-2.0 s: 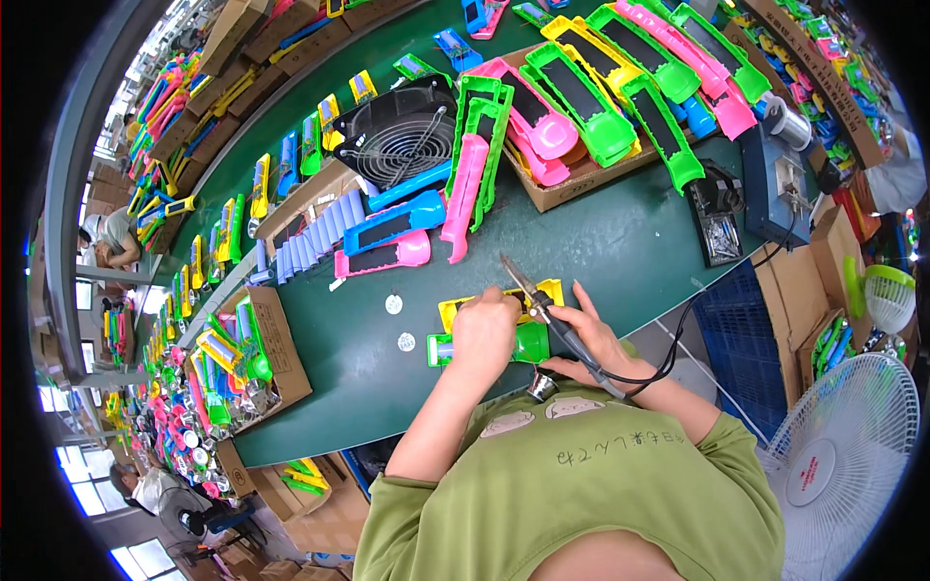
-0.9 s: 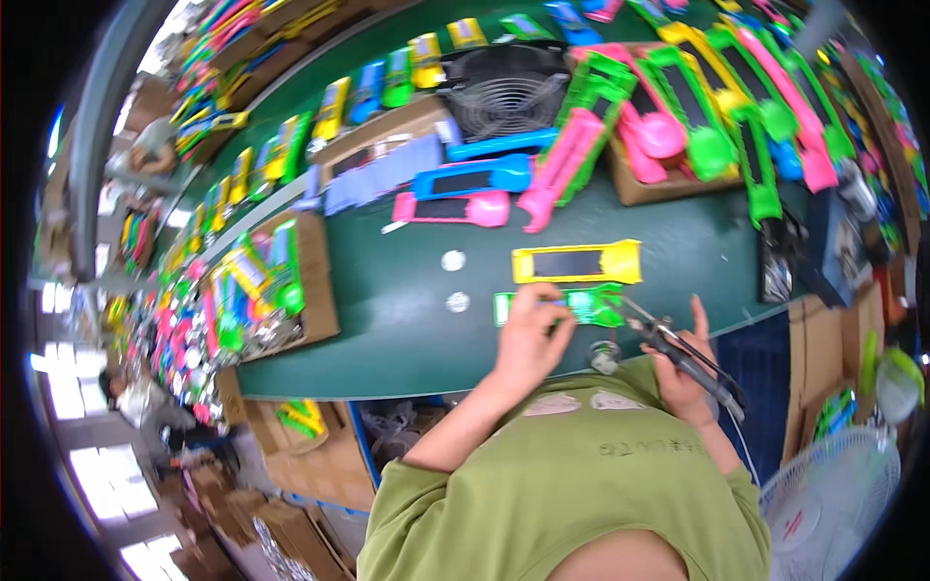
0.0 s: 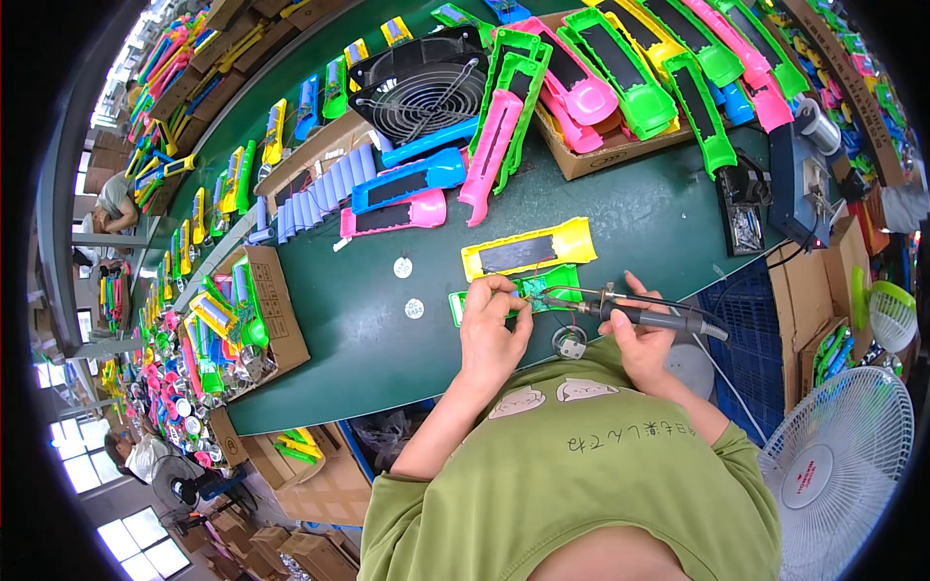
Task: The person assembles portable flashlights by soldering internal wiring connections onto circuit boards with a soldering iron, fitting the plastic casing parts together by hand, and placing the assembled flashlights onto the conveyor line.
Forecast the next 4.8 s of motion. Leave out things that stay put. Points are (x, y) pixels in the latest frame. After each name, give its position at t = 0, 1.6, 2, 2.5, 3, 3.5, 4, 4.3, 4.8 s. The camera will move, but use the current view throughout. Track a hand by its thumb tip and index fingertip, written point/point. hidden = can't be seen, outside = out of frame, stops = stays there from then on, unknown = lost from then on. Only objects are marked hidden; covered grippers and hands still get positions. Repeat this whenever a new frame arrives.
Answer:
soldering iron: (639, 317) (651, 318) (650, 327) (645, 326) (655, 319) (692, 302) (708, 271) (713, 253) (694, 270)
yellow casing half with solar panel: (527, 251) (527, 251) (527, 251) (527, 251) (527, 251) (529, 251) (513, 281) (491, 245) outside
green flashlight body with battery: (520, 295) (520, 295) (520, 295) (520, 295) (520, 295) (520, 295) (520, 295) (522, 272) outside
right hand: (613, 314)/(616, 304) (623, 320)/(628, 301) (621, 325)/(627, 312) (614, 327)/(618, 314) (631, 316)/(637, 302) (670, 294)/(679, 282) (697, 263)/(706, 249) (703, 246)/(712, 234) (687, 259)/(694, 251)

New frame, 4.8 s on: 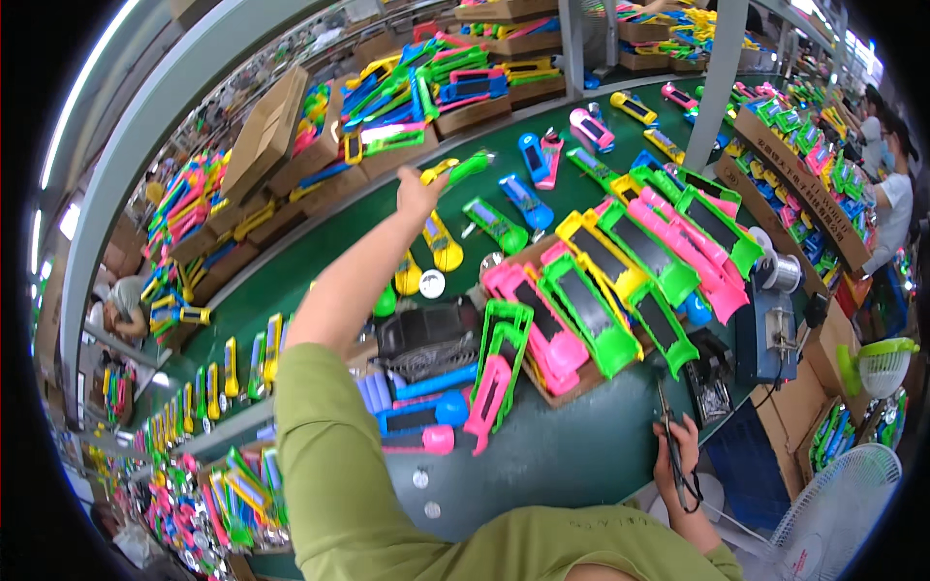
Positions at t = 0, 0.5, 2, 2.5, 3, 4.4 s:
soldering iron: (671, 443) (674, 446) (632, 467) (592, 494) (589, 459) (615, 472)
yellow casing half with solar panel: (436, 173) (467, 187) stops
pink casing half with solar panel: (689, 235) (689, 235) (572, 448) (539, 474) stops
green flashlight body with battery: (497, 225) (497, 225) (502, 503) (512, 504) stops
left hand: (453, 178)/(421, 175) (492, 204)/(500, 194) (544, 507)/(549, 502) (488, 479)/(490, 476) (491, 472)/(494, 471) (495, 472)/(497, 467)
right hand: (665, 435)/(670, 427) (663, 436)/(667, 429) (616, 466)/(615, 451) (579, 497)/(579, 484) (570, 464)/(568, 458) (590, 486)/(599, 453)

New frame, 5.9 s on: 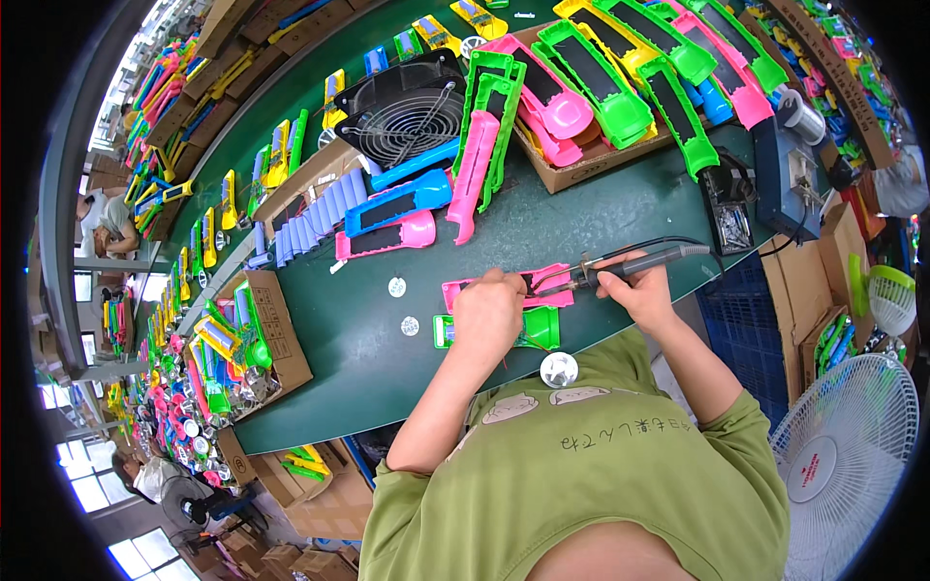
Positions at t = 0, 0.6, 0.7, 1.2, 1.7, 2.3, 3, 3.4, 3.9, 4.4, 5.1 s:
soldering iron: (618, 269) (634, 301) (600, 310) (564, 299) (605, 295) (639, 322) (645, 317) (647, 320) (643, 324) (647, 329) (637, 328)
pink casing half with solar panel: (511, 289) (511, 289) (511, 289) (514, 275) (514, 261) stops
green flashlight body with battery: (501, 330) (501, 330) (501, 330) (518, 319) (518, 305) stops
left hand: (519, 292)/(519, 292) (515, 291)/(516, 291) (516, 291)/(516, 290) (509, 304)/(507, 294) (533, 317)/(534, 313) (523, 321)/(519, 318) (522, 319)/(516, 316) (523, 318)/(516, 311) (452, 356)/(459, 341) (524, 328)/(532, 315) unknown
right hand: (600, 278)/(598, 268) (603, 307)/(607, 288) (573, 330)/(584, 288) (553, 339)/(559, 274) (581, 325)/(597, 283) (616, 322)/(619, 311) (621, 316)/(624, 301) (622, 319)/(626, 301) (619, 324)/(621, 307) (620, 328)/(625, 314) (612, 327)/(617, 313)

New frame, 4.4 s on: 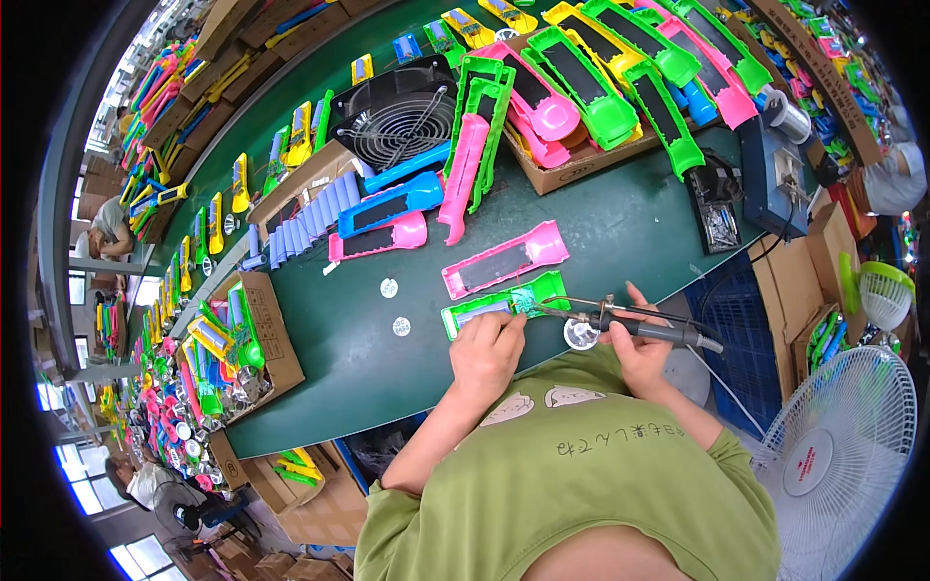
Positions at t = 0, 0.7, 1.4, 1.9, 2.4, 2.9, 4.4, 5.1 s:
soldering iron: (636, 327) (626, 326) (661, 305) (679, 277) (694, 265) (659, 262) stops
pink casing half with solar panel: (504, 261) (504, 261) (504, 261) (490, 263) (514, 278) outside outside outside
green flashlight body with battery: (506, 305) (506, 305) (506, 305) (506, 305) (536, 290) outside outside outside
yellow and blue flashlight bodies: hidden hidden hidden hidden hidden hidden (451, 39) (421, 37)
right hand: (610, 327)/(614, 312) (601, 326)/(606, 312) (634, 303)/(638, 286) (660, 275)/(670, 252) (678, 260)/(687, 239) (655, 259)/(650, 243) (657, 273)/(659, 261) (659, 268)/(660, 256)

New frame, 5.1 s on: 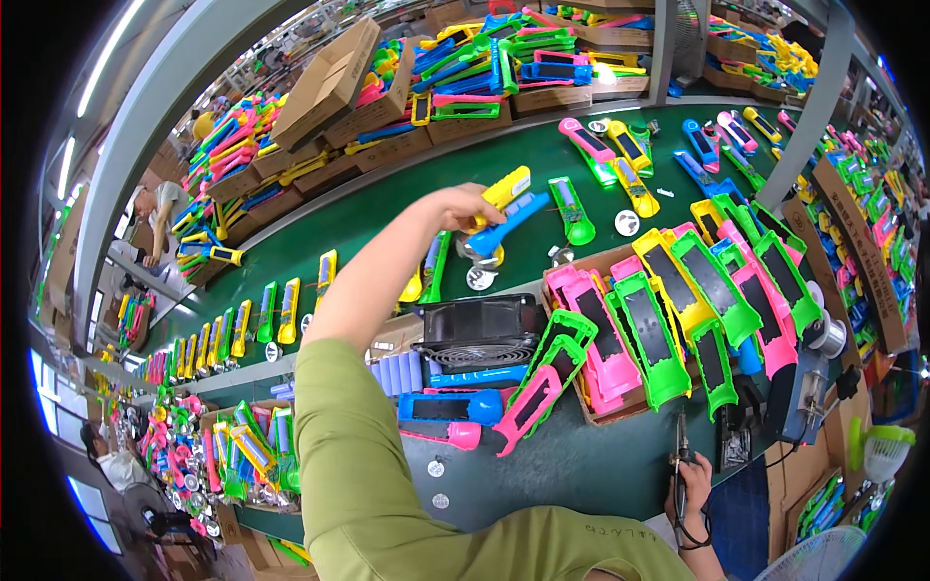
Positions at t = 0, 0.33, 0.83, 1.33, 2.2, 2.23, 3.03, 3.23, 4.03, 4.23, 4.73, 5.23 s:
soldering iron: (680, 472) (681, 470) (694, 462) (700, 459) (692, 457) (690, 457) (681, 494) (718, 448) (762, 372) (779, 357) (783, 492) (600, 511)
yellow and blue flashlight bodies: (504, 211) (432, 230) (457, 240) (446, 205) (213, 435) (211, 431) hidden hidden (221, 472) stops
green flashlight body with battery: (368, 291) (368, 291) (368, 291) (368, 291) (368, 291) (368, 291) (404, 276) (384, 271) (509, 511) (514, 527) stops
pink casing half with solar panel: (766, 302) (766, 302) (766, 302) (766, 302) (766, 302) (766, 302) (766, 302) (766, 302) (774, 289) (769, 283) (756, 411) (539, 499)
left hand: (504, 221)/(504, 206) (435, 251)/(413, 216) (457, 264)/(444, 221) (461, 245)/(430, 189) (224, 471)/(193, 439) (228, 474)/(194, 442) (423, 251)/(413, 222) (396, 244)/(391, 220) (474, 506)/(467, 502) (462, 525)/(459, 523) (545, 494)/(549, 484) (489, 493)/(493, 490)
right hand: (674, 473)/(677, 466) (675, 471)/(679, 460) (687, 462)/(689, 449) (695, 452)/(697, 438) (687, 444)/(691, 435) (685, 443)/(689, 435) (671, 489)/(677, 488) (696, 441)/(726, 435) (761, 362)/(780, 346) (776, 358)/(792, 339) (765, 471)/(799, 468) (590, 513)/(589, 503)

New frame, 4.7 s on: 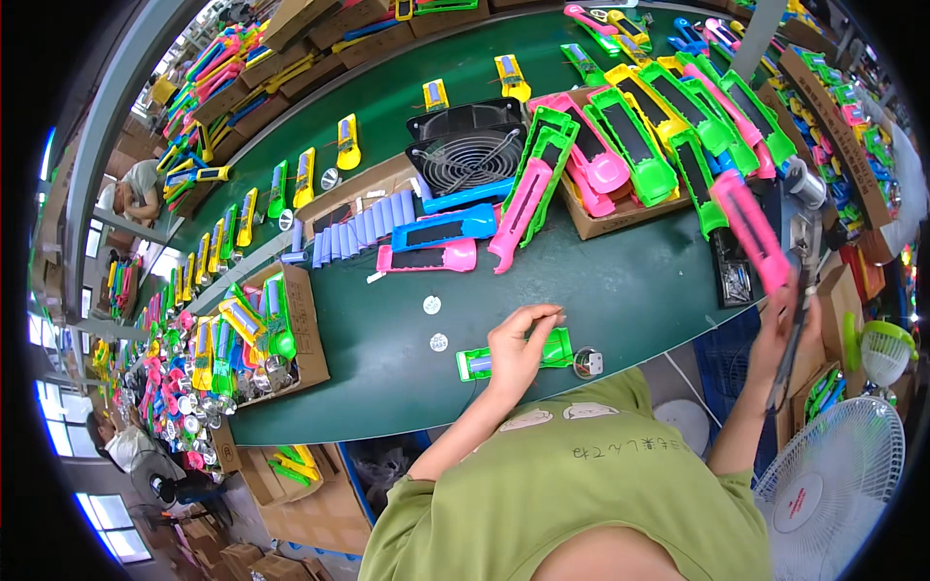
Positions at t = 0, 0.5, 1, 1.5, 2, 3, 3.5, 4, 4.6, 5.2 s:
soldering iron: (796, 320) (610, 340) (600, 306) (593, 309) (593, 332) (599, 331) (636, 322) (630, 307) (636, 321) (579, 347)
pink casing half with solar panel: (750, 229) (544, 324) (538, 329) (536, 331) (546, 326) (544, 329) (530, 322) stops
left hand: (550, 323)/(553, 309) (491, 326)/(494, 321) (497, 332)/(499, 332) (496, 334)/(497, 333) (484, 334)/(479, 334) (538, 357)/(536, 352) (525, 329)/(526, 327) stops
right hand: (772, 297)/(807, 291) (599, 346)/(597, 327) (580, 313)/(577, 308) (571, 320)/(569, 312) (583, 342)/(588, 315) (580, 343)/(587, 307) (609, 332)/(615, 313) (604, 317)/(603, 309) (615, 326)/(614, 316) (557, 378)/(566, 317)

